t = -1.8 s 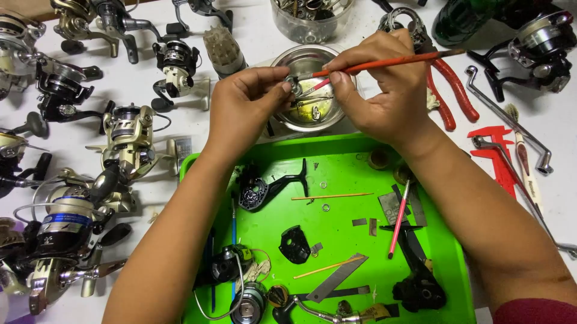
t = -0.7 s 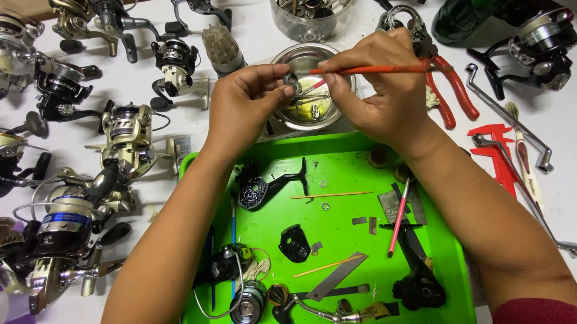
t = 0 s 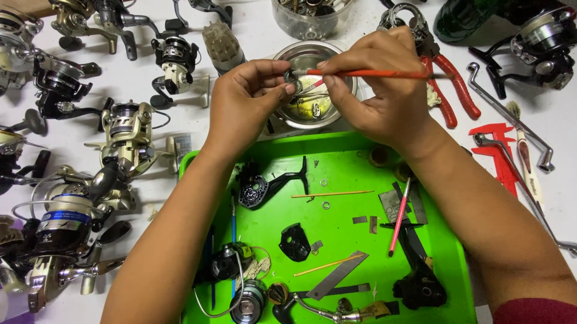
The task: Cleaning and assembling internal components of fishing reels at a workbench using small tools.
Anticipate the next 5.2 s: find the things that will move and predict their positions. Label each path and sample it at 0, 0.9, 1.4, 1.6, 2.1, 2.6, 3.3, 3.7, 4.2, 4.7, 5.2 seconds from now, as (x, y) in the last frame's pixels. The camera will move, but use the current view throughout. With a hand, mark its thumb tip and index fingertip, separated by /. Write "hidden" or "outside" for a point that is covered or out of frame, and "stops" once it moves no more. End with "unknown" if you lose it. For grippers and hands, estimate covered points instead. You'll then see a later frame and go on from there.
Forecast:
orange-handled paintbrush: (373, 74) (376, 70) (373, 69) (375, 70) (372, 73) (376, 71) (379, 67) (332, 74) (334, 71) (387, 58) (368, 68)
left hand: (293, 88)/(288, 69) (286, 83)/(289, 65) (287, 83)/(288, 64) (286, 83)/(287, 64) (285, 83)/(286, 64) (283, 81)/(284, 63) (285, 81)/(286, 62) (279, 77)/(280, 59) (282, 79)/(280, 60) (285, 83)/(283, 60) (290, 85)/(288, 64)
right hand: (328, 71)/(324, 70) (330, 69)/(325, 64) (325, 75)/(322, 73) (328, 68)/(324, 66) (325, 76)/(324, 72) (333, 68)/(327, 67) (332, 72)/(328, 73) (316, 95)/(312, 91) (320, 90)/(317, 88) (339, 60)/(332, 61) (320, 76)/(320, 73)

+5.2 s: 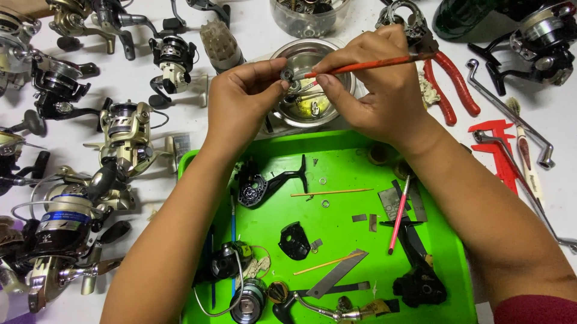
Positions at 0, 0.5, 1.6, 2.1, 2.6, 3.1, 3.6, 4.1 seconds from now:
orange-handled paintbrush: (366, 66) (368, 63) (362, 65) (359, 70) (363, 65) (351, 56) (330, 75) (339, 56)
left hand: (288, 83)/(286, 62) (288, 83)/(286, 62) (288, 83)/(286, 61) (283, 79)/(282, 58) (281, 79)/(280, 58) (279, 77)/(278, 58) stops
right hand: (318, 74)/(317, 71) (321, 71)/(320, 70) (325, 74)/(322, 71) (317, 77)/(317, 72) (320, 71)/(319, 68) (320, 73)/(320, 69) (318, 92)/(316, 86) (317, 74)/(318, 76)

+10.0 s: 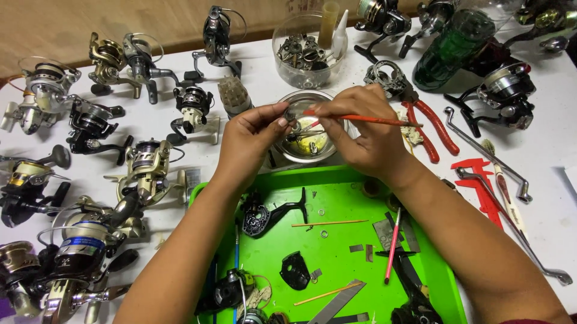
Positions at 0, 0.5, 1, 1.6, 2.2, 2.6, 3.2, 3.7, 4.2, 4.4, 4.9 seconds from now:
orange-handled paintbrush: (358, 118) (359, 117) (330, 113) (323, 119) (323, 128) (348, 102) (351, 112) (352, 113) (349, 117) (349, 120) (349, 123)
left hand: (286, 122)/(284, 105) (287, 120)/(286, 104) (282, 118)/(279, 99) (290, 120)/(287, 108) (292, 129)/(283, 101) (291, 128)/(282, 100) (291, 128)/(287, 95) (290, 129)/(287, 96) (290, 131)/(284, 93) stops
right hand: (319, 115)/(314, 111) (323, 115)/(319, 113) (310, 132)/(310, 127) (315, 132)/(313, 128) (307, 139)/(300, 136) (320, 118)/(316, 114) (314, 116)/(312, 112) (315, 118)/(313, 114) (314, 119)/(311, 115) stops

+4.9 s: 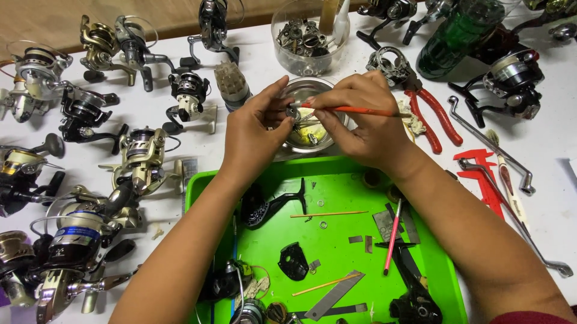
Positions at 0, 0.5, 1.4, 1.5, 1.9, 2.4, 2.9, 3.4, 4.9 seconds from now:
orange-handled paintbrush: (352, 110) (353, 109) (349, 102) (354, 97) (358, 102) (358, 105) (360, 102) (355, 106) (362, 100)
left hand: (290, 121)/(284, 78) (289, 121)/(276, 71) (287, 117)/(274, 71) (287, 116)/(274, 73) (290, 119)/(280, 82) (284, 115)/(278, 80) (286, 116)/(279, 79) (288, 120)/(282, 78) (285, 117)/(278, 76)
right hand: (315, 106)/(310, 105) (312, 112)/(311, 109) (315, 104)/(315, 103) (321, 100)/(319, 97) (321, 101)/(318, 96) (315, 108)/(313, 104) (319, 105)/(315, 101) (313, 110)/(311, 107) (325, 105)/(319, 106)

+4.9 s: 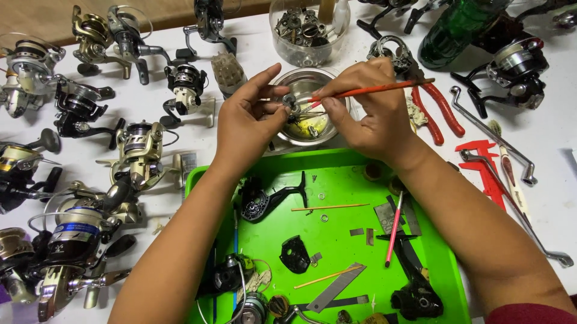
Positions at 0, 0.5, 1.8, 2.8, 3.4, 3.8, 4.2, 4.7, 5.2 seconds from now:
orange-handled paintbrush: (364, 91) (367, 90) (364, 95) (360, 90) (354, 83) (322, 108) (320, 114) (345, 92) (357, 96)
small metal pinion gear: (289, 101) (290, 100) (290, 100) (291, 102) (278, 103) (283, 101) (281, 95) (280, 92) (283, 97)
left hand: (285, 109)/(277, 67) (287, 110)/(277, 68) (286, 109)/(278, 68) (287, 109)/(275, 65) (279, 109)/(282, 78) (287, 106)/(287, 93) (278, 102)/(283, 88) (279, 103)/(276, 78) (288, 105)/(284, 82)
right hand: (326, 97)/(320, 98) (326, 91)/(320, 87) (325, 99)/(320, 94) (329, 94)/(321, 94) (329, 94)/(326, 94) (309, 119)/(305, 117) (307, 124)/(303, 120) (316, 102)/(313, 98) (317, 97)/(310, 95)

